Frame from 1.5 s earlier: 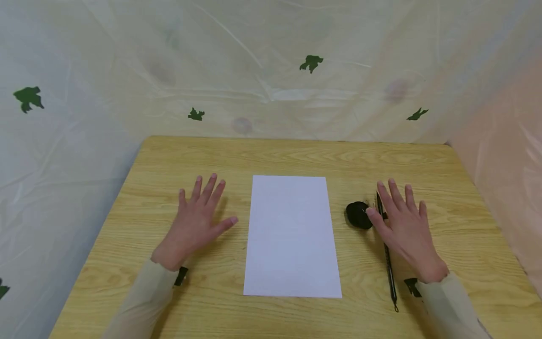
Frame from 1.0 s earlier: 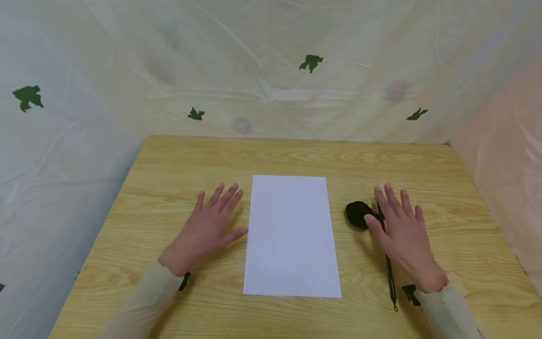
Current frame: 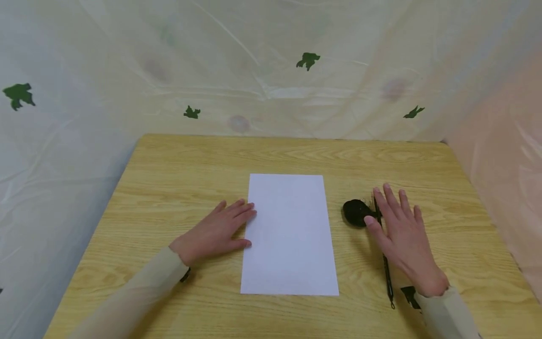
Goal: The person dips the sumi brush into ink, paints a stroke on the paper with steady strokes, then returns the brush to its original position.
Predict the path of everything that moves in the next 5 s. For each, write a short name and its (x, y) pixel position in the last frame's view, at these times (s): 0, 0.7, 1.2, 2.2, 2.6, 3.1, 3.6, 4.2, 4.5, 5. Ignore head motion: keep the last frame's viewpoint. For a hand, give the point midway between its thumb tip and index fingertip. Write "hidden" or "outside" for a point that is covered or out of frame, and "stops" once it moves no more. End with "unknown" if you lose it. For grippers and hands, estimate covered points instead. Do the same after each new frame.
black sumi brush: (384, 249) (384, 249) (384, 249) (381, 245) (380, 244) (386, 239) (390, 247) (394, 229) (380, 212) (336, 195)
right hand: (372, 204) (396, 213) (392, 231) (379, 244) (381, 244) (386, 232) (383, 228) (370, 215) (354, 207) (320, 199)

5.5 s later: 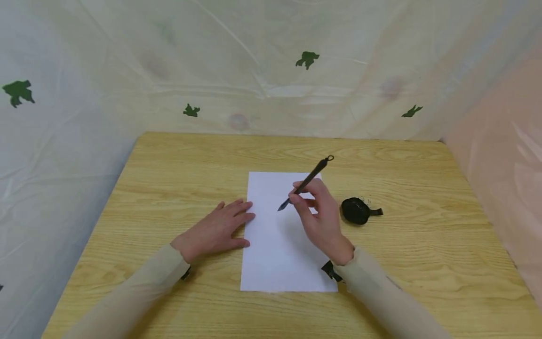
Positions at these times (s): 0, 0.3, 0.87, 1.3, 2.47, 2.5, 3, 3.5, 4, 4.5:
black sumi brush: (302, 185) (288, 187) (277, 186) (270, 189) (258, 196) (258, 196) (258, 196) (259, 197) (263, 197) (265, 197)
right hand: (293, 192) (280, 194) (271, 194) (265, 197) (256, 203) (256, 204) (258, 205) (259, 205) (262, 204) (264, 204)

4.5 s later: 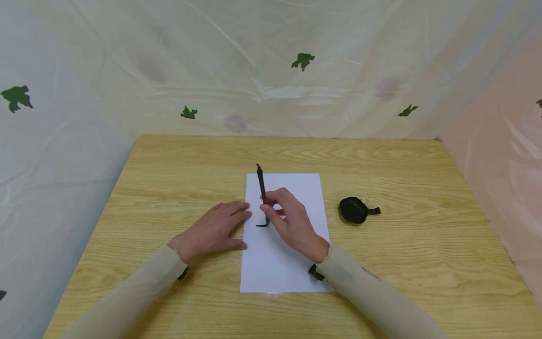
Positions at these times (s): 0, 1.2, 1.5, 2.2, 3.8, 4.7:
black sumi brush: (263, 197) (272, 195) (275, 195) (280, 195) (293, 195) (302, 196)
right hand: (262, 204) (271, 204) (273, 203) (278, 203) (291, 203) (299, 204)

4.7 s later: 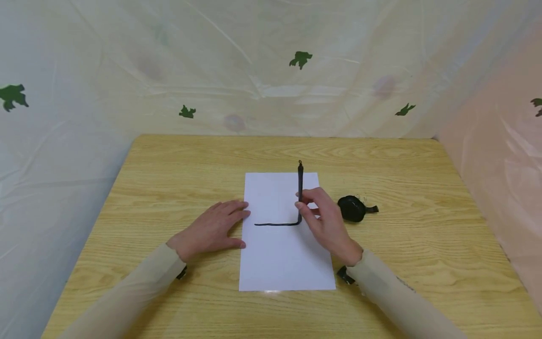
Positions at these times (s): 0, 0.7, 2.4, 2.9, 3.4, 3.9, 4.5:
black sumi brush: (301, 194) (304, 194) (318, 192) (318, 192) (319, 192) (320, 192) (359, 184)
right hand: (298, 202) (301, 202) (314, 201) (315, 201) (316, 201) (317, 201) (347, 191)

